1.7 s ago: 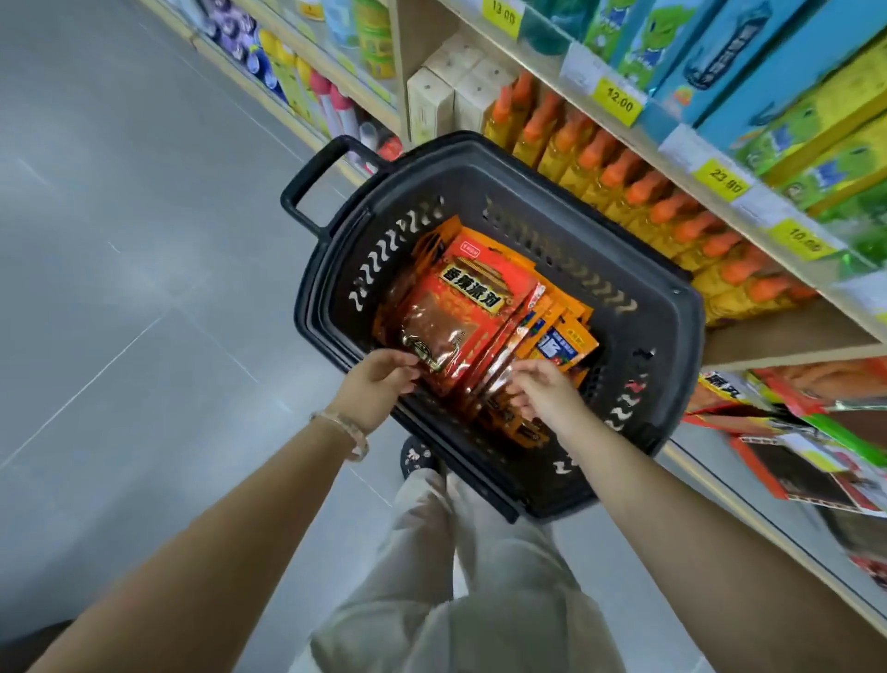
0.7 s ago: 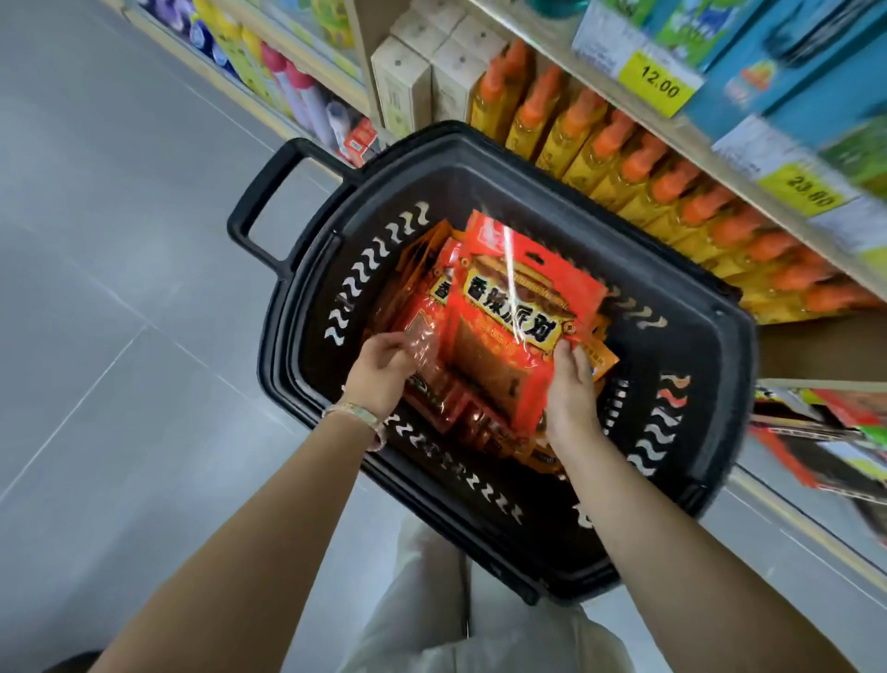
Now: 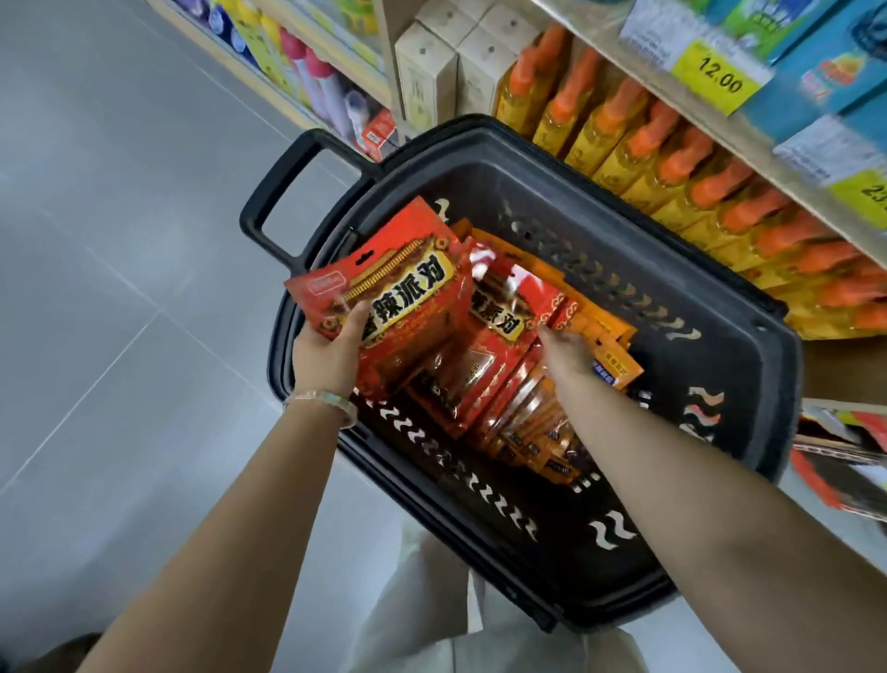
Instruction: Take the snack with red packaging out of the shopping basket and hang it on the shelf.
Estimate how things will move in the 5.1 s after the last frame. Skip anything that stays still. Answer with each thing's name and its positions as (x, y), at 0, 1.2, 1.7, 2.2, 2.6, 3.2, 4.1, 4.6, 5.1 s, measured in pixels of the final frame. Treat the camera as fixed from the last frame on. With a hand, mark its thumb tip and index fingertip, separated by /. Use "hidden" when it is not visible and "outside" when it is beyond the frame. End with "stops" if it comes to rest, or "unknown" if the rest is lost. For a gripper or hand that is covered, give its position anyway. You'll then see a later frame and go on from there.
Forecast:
red snack packet: (395, 305) outside hidden hidden hidden hidden hidden hidden hidden
red snack packet: (482, 337) outside hidden hidden hidden hidden hidden hidden hidden
left hand: (363, 299)/(356, 308) outside unknown
right hand: (538, 320)/(532, 342) outside unknown

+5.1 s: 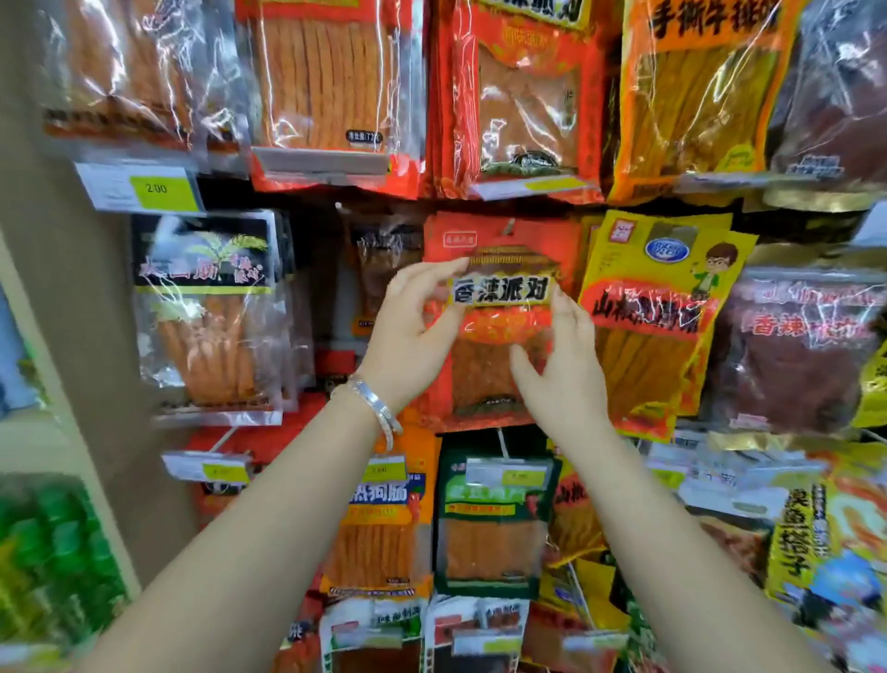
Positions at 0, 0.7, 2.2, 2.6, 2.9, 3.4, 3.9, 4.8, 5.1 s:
red snack packet: (492, 322) hidden hidden hidden hidden hidden hidden hidden (463, 349)
left hand: (456, 304)/(474, 261) outside outside outside outside outside outside outside outside
right hand: (515, 342)/(550, 287) outside outside outside outside outside outside outside outside

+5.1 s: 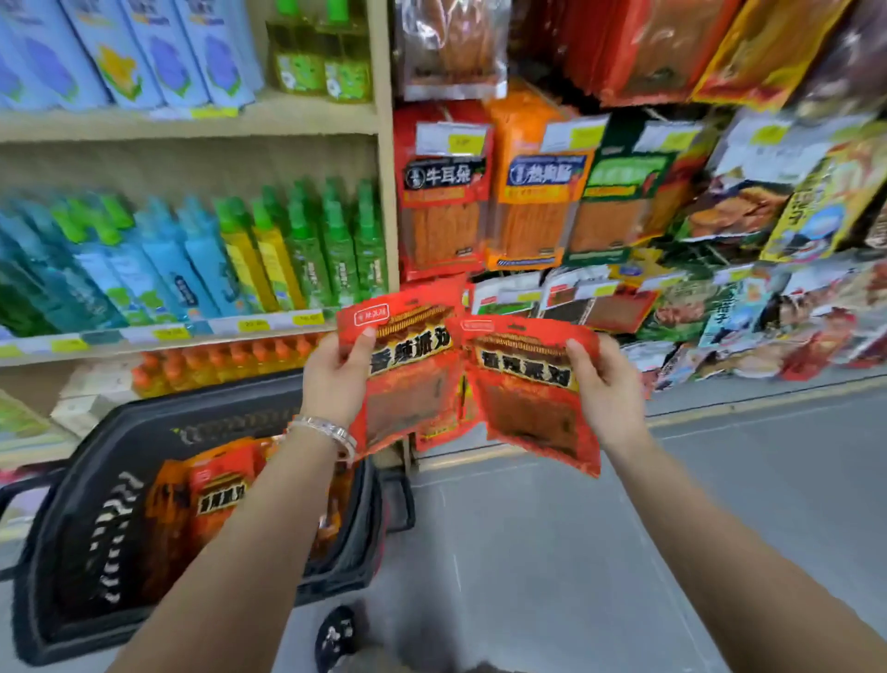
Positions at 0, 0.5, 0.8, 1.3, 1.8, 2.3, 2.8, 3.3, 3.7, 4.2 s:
red snack packet: (405, 364) (549, 179) (588, 69) (629, 25) outside (707, 5) outside outside outside hidden
red snack packet: (534, 389) (738, 210) (762, 62) outside outside outside hidden hidden hidden hidden
left hand: (370, 326)/(374, 347) (534, 97)/(536, 120) outside outside outside outside outside outside (612, 116)/(634, 97) (537, 534)/(543, 528)
right hand: (570, 341)/(564, 347) (822, 122)/(801, 139) outside outside outside outside outside outside (641, 121)/(647, 101) (570, 436)/(567, 439)

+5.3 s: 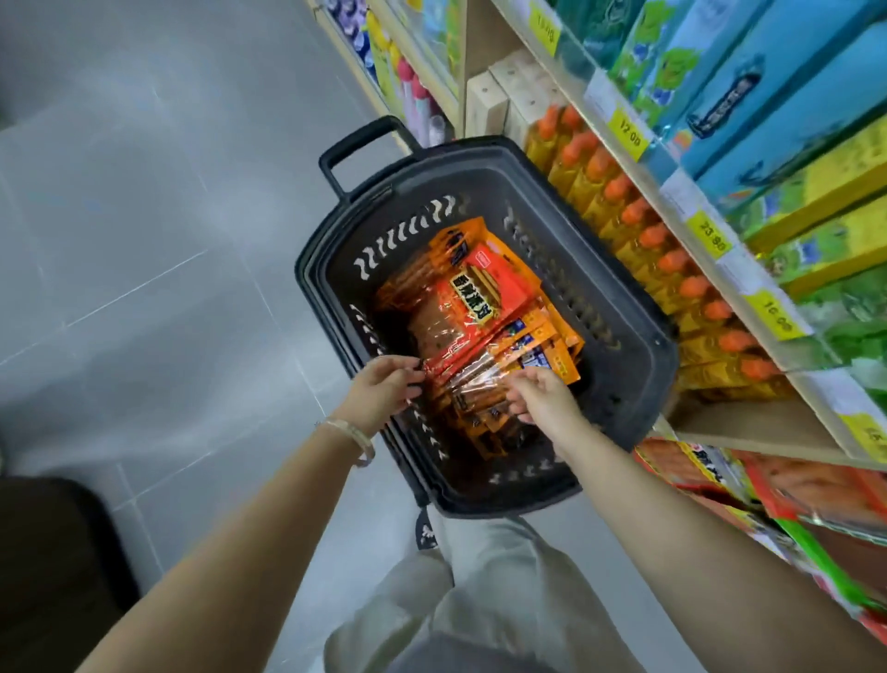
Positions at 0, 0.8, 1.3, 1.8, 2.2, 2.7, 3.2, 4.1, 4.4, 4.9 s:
red snack packet: (464, 308) (467, 294) (444, 300) (418, 291) (416, 290) (478, 259) outside hidden hidden hidden
red snack packet: hidden hidden (492, 268) (485, 292) (498, 305) (573, 410) outside hidden hidden hidden
left hand: (409, 370)/(420, 365) (417, 302)/(425, 301) (422, 242)/(421, 236) (399, 253)/(393, 246) (398, 250)/(392, 252) (465, 256)/(451, 257) outside unknown
right hand: (512, 375)/(509, 376) (500, 300)/(498, 305) (495, 291)/(498, 295) (508, 308)/(520, 317) (514, 333)/(517, 344) (610, 455)/(591, 485) outside unknown

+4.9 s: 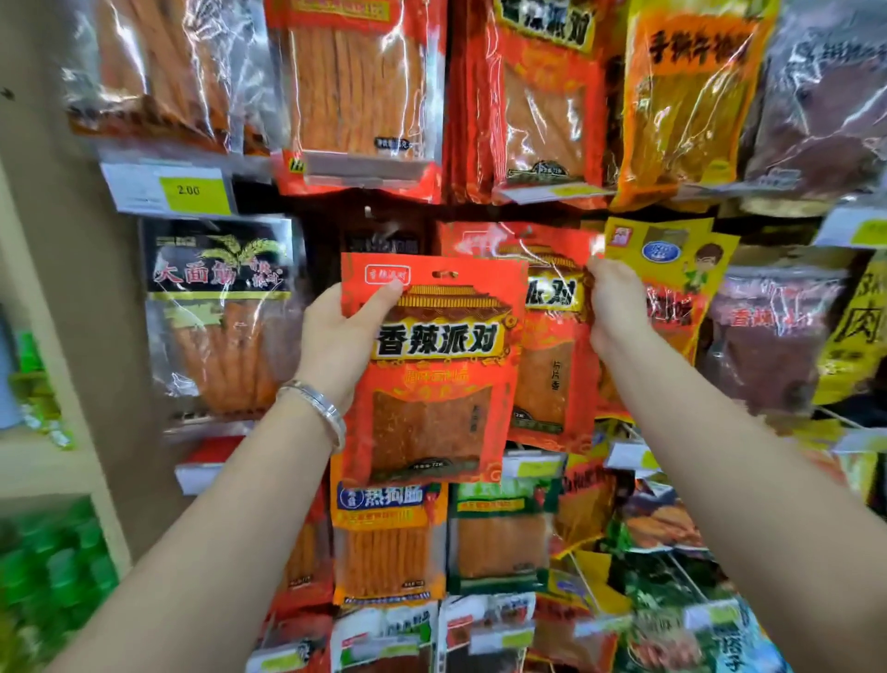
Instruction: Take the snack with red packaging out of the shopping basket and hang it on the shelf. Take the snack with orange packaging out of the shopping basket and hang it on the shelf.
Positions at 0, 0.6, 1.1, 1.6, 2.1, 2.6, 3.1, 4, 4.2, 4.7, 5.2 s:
red snack packet: (430, 368) (509, 366) (540, 328) (524, 327) (479, 329) (479, 329) hidden hidden hidden hidden hidden
red snack packet: (541, 330) (525, 239) hidden hidden hidden hidden hidden hidden hidden hidden hidden
left hand: (400, 278)/(398, 285) (476, 277)/(473, 281) (525, 257)/(501, 191) (524, 259)/(505, 190) (473, 397)/(481, 364) outside unknown
right hand: (583, 263)/(589, 271) (571, 263)/(566, 282) (588, 214)/(599, 229) (570, 238)/(586, 252) (533, 375)/(542, 349) outside outside outside outside outside outside

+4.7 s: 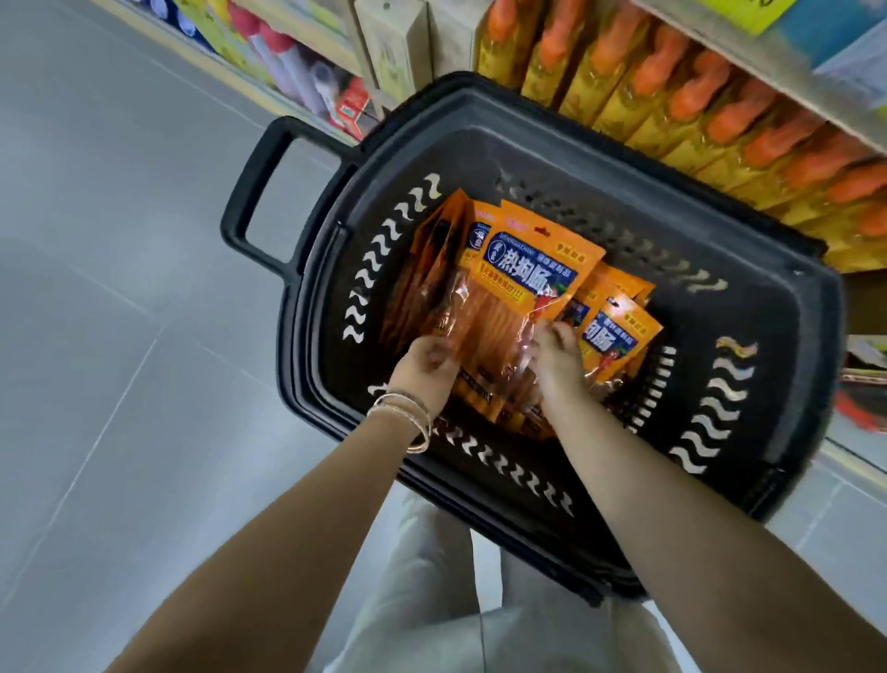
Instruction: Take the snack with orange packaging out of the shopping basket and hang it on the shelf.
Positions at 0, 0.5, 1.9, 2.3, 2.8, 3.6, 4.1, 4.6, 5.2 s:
orange snack packet: (510, 305) (488, 329) (777, 398) outside hidden hidden hidden hidden hidden
orange snack packet: (464, 264) (464, 264) outside hidden hidden hidden hidden hidden hidden
left hand: (453, 357)/(454, 345) (448, 307)/(452, 321) outside/(886, 500) unknown
right hand: (540, 319)/(533, 322) (555, 331)/(544, 332) outside unknown

